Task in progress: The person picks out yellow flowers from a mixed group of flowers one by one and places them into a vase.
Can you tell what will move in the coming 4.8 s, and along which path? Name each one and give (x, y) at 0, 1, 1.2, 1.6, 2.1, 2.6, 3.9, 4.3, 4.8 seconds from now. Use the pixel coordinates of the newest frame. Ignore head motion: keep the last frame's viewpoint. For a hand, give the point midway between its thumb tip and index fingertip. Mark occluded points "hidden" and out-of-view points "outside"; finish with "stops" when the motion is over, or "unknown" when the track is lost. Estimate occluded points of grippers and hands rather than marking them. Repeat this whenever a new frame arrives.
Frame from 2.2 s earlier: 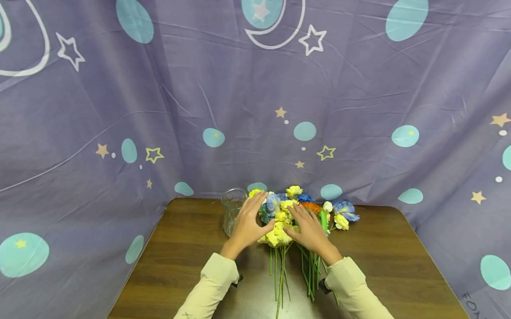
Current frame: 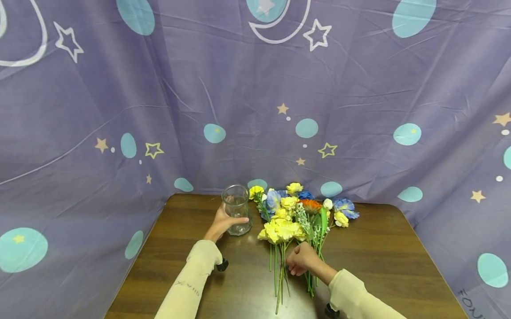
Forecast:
yellow iris with large ruffled petals: (285, 230) (285, 230) (285, 230) (285, 230) (285, 230) (284, 229) (276, 227) (267, 227) (266, 227)
right hand: (281, 263) (276, 277) (275, 277) (276, 276) (278, 275) (277, 274) (282, 268) (282, 262) (284, 259)

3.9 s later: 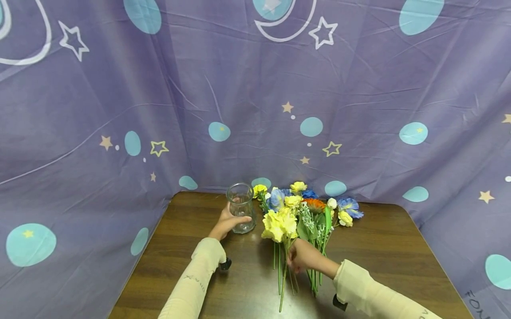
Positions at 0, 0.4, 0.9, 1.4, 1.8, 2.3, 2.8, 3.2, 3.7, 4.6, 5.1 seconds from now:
yellow iris with large ruffled petals: (280, 226) (272, 226) (270, 226) (276, 205) (282, 183) (284, 169) (283, 154) (281, 147) (277, 146) (274, 145) (271, 141)
right hand: (286, 267) (286, 260) (288, 258) (286, 240) (286, 223) (284, 209) (276, 193) (271, 186) (266, 186) (263, 183) (261, 179)

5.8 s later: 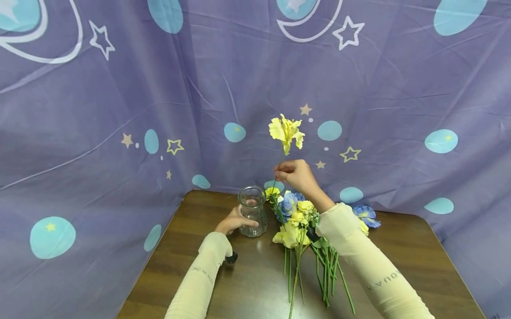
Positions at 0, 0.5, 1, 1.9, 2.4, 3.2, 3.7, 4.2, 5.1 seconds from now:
yellow iris with large ruffled petals: (286, 136) (282, 133) (273, 143) (253, 153) (244, 161) (233, 168) (230, 173) (228, 175) (224, 181)
right hand: (268, 173) (261, 166) (257, 173) (249, 180) (244, 188) (237, 194) (236, 200) (237, 201) (239, 204)

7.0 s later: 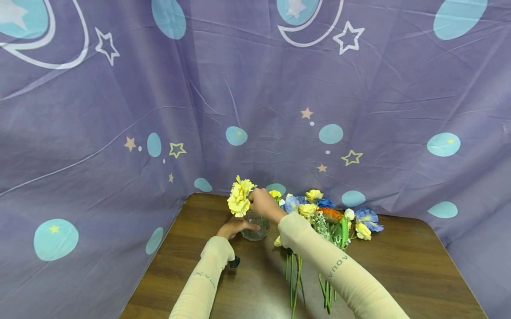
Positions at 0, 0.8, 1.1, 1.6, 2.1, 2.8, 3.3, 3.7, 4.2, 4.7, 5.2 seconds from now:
right hand: (250, 205) (251, 204) (249, 203) (267, 202) (287, 206) (298, 225) (296, 244) (296, 254) (292, 257) (291, 259) (284, 254)

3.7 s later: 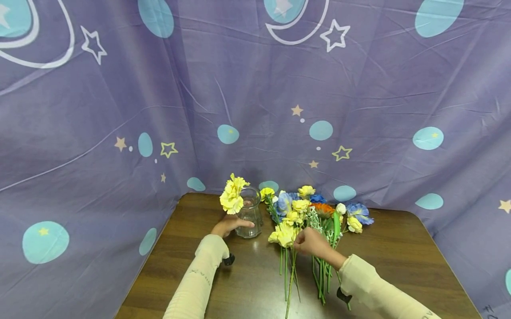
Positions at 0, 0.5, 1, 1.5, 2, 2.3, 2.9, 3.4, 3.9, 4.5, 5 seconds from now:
right hand: (290, 249) (286, 252) (285, 254) (278, 250) (273, 249) (271, 248) (269, 243) (270, 234) (271, 229) (275, 235) (279, 234)

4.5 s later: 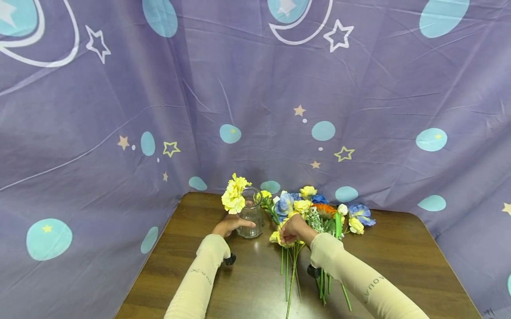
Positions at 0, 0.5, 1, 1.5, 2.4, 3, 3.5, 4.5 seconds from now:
yellow carnation with leafy stem: (271, 206) (273, 200) (276, 191) (276, 185) (269, 160) (268, 142) (267, 130) (258, 108)
right hand: (276, 236) (280, 234) (283, 227) (283, 220) (277, 200) (273, 185) (270, 174) (254, 158)

